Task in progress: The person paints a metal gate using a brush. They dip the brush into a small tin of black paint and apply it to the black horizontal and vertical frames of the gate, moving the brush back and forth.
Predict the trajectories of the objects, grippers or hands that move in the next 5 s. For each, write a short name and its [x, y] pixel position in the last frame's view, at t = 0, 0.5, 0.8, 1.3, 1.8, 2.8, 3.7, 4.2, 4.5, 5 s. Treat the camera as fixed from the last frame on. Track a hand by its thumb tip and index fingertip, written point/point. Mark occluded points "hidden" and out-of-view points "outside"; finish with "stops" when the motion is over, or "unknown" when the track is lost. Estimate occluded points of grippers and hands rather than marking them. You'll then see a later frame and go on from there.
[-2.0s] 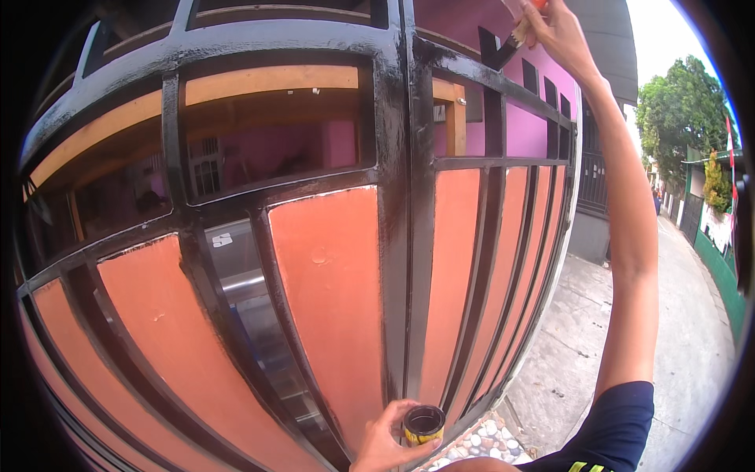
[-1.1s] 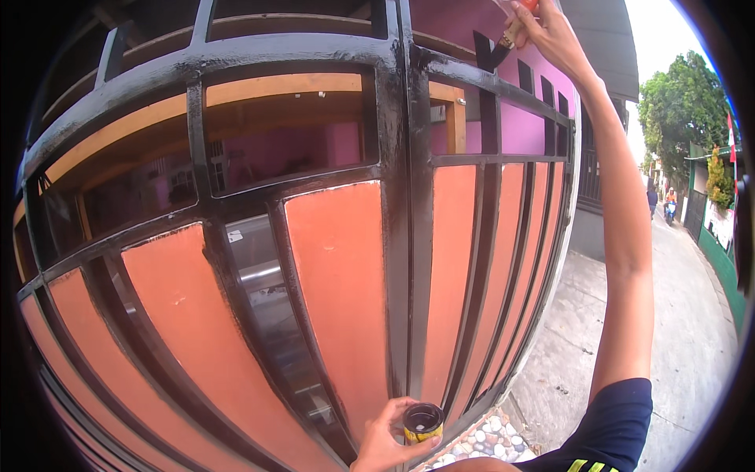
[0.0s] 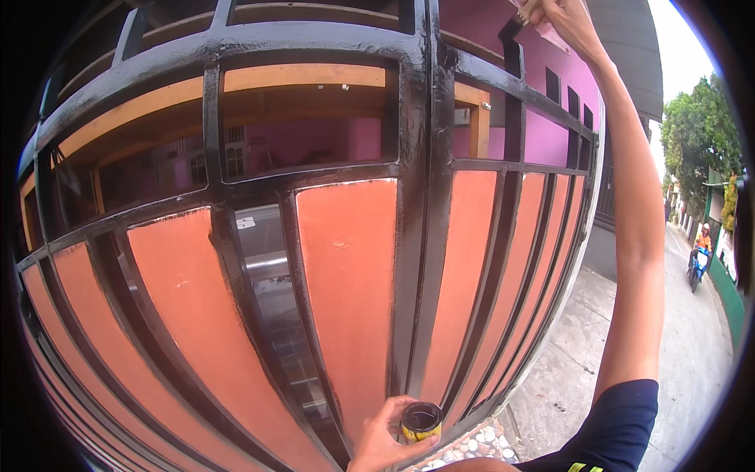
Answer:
small yellow tin of black paint: [421, 424] [419, 427] [418, 433] [433, 432] [474, 409] [489, 384] [500, 379] [499, 391] [486, 398] [451, 418]
paintbrush with orange-tipped wooden handle: [521, 18] [520, 14] [521, 17] [577, 24] [499, 41] [464, 8] [406, 1] [361, 1] [363, 4] outside
left hand: [440, 433]/[421, 402] [438, 437]/[420, 406] [436, 443]/[418, 413] [451, 441]/[432, 414] [491, 412]/[465, 392] [505, 387]/[480, 367] [517, 379]/[489, 362] [515, 388]/[488, 378] [504, 395]/[473, 382] [473, 416]/[441, 400]
right hand: outside outside outside [598, 11]/[599, 4] [517, 25]/[513, 27] outside/[479, 2] [554, 7]/[546, 5] outside outside outside

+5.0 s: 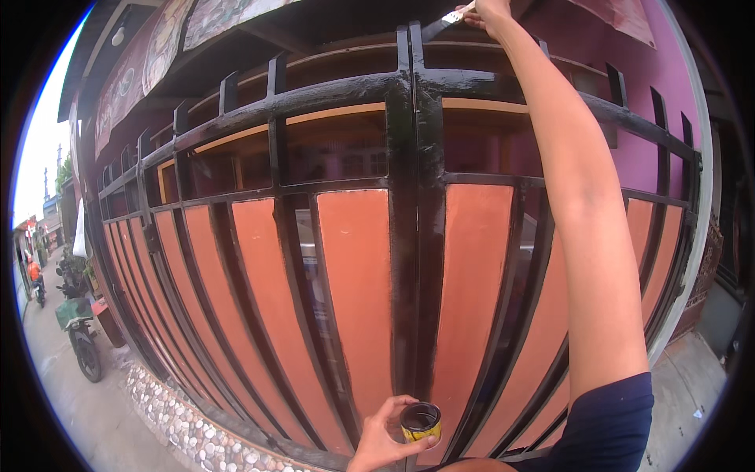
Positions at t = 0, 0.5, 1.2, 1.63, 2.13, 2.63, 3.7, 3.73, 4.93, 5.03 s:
small yellow tin of black paint: [420, 424] [400, 419] [387, 431] [365, 452] [289, 420] [267, 389] [261, 392] stops
paintbrush with orange-tipped wooden handle: [454, 17] [448, 24] hidden hidden [291, 57] hidden hidden hidden [237, 65] [243, 72]
left hand: [441, 434]/[422, 403] [418, 433]/[405, 398] [401, 446]/[382, 413] [382, 463]/[356, 433] [300, 435]/[290, 404] [273, 401]/[274, 374] [266, 400]/[267, 378] [267, 400]/[268, 379] [264, 408]/[269, 382] [264, 408]/[269, 381]
right hand: outside/[471, 1] [451, 14]/[441, 23] outside outside outside outside [230, 36]/[203, 30] [229, 35]/[204, 26] [231, 50]/[206, 35] [232, 53]/[211, 34]

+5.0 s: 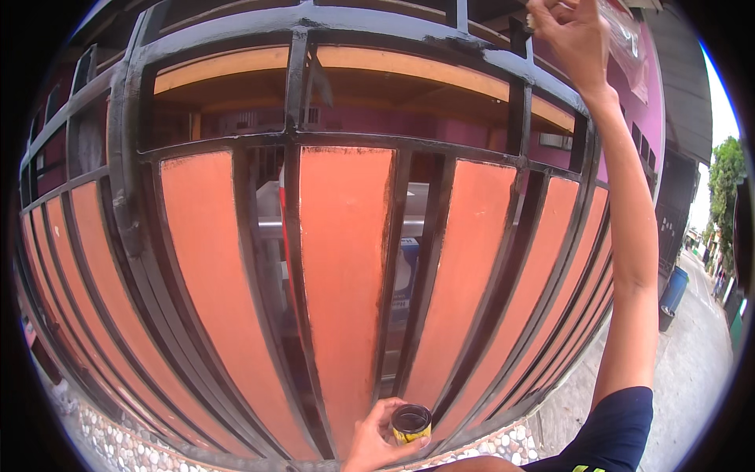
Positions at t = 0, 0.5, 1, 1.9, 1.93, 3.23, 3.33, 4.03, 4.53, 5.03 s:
small yellow tin of black paint: [410, 425] [416, 427] [408, 434] outside outside outside outside [441, 460] [438, 456] [429, 451]
paintbrush with orange-tipped wooden handle: [531, 22] [534, 9] hidden hidden hidden [510, 18] [507, 15] [514, 26] [506, 20] [497, 21]
left hand: [429, 436]/[408, 405] [433, 436]/[413, 407] [425, 441]/[394, 417] outside outside [460, 468]/[417, 469] [461, 467]/[418, 468] [461, 456]/[419, 452] [459, 453]/[416, 448] [448, 448]/[407, 441]

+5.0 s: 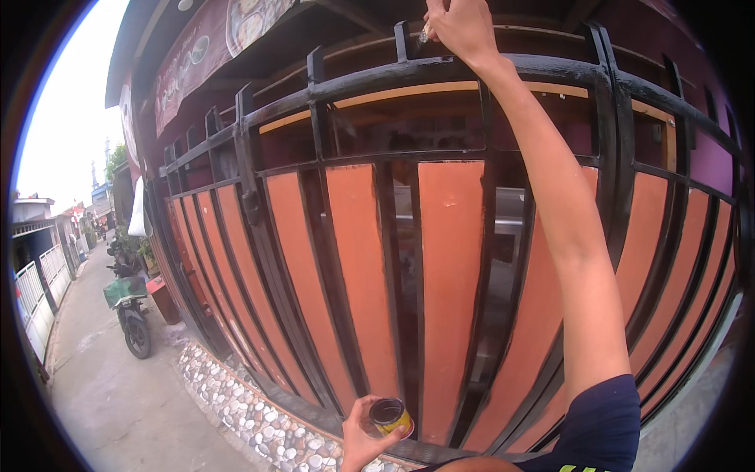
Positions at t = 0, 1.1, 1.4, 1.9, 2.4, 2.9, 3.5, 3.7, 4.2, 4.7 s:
small yellow tin of black paint: [390, 418] [377, 393] [378, 395] [380, 394] [385, 392] [385, 390] [376, 388] stops
paintbrush with orange-tipped wooden handle: [425, 33] [430, 21] [421, 20] [438, 18] [449, 23] [435, 34] [435, 23] [418, 25] [448, 12] [457, 14]
left hand: [406, 426]/[381, 400] [390, 404]/[375, 376] [390, 405]/[376, 378] [392, 404]/[379, 378] [396, 403]/[382, 375] [395, 401]/[383, 373] [387, 399]/[375, 372] [383, 398]/[372, 371] stops

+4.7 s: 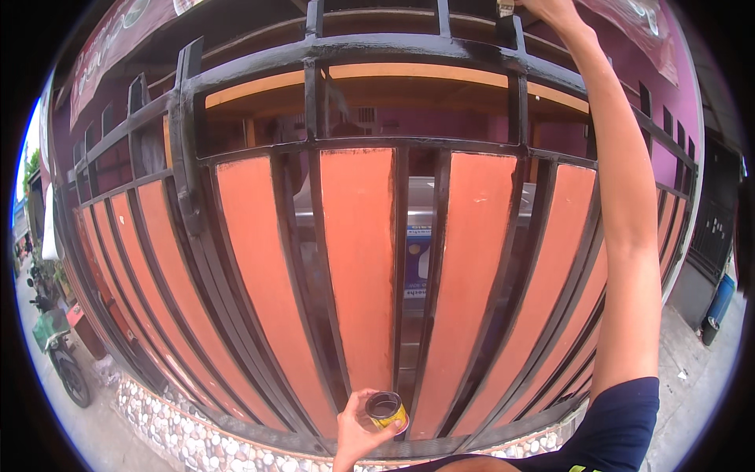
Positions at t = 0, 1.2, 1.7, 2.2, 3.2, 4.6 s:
small yellow tin of black paint: [386, 412] [382, 408] [385, 410] [388, 411] [386, 412] [376, 430]
paintbrush with orange-tipped wooden handle: [506, 8] outside outside outside [492, 4] outside

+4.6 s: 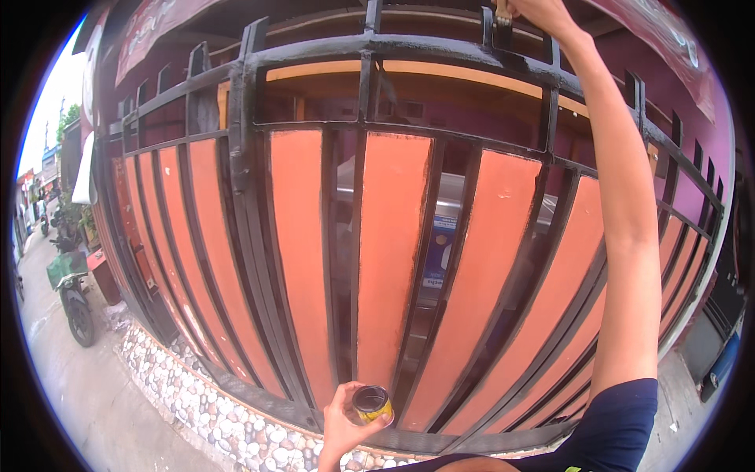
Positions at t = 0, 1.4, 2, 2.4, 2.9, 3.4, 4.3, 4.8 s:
small yellow tin of black paint: [372, 405] outside outside outside [370, 458] [274, 423] [305, 412] [330, 442]
paintbrush with orange-tipped wooden handle: [503, 14] [489, 310] [459, 417] [514, 402] [501, 419] [380, 436] [396, 455] [401, 450]
left hand: [388, 415]/[365, 387] outside outside outside [385, 469]/[328, 430] [282, 439]/[249, 389] [309, 425]/[284, 380] [334, 455]/[327, 413]
right hand: outside [503, 297]/[473, 295] [477, 396]/[469, 401] [537, 388]/[527, 385] [529, 410]/[518, 408] [388, 435]/[384, 433] [405, 450]/[401, 454] [407, 457]/[409, 452]

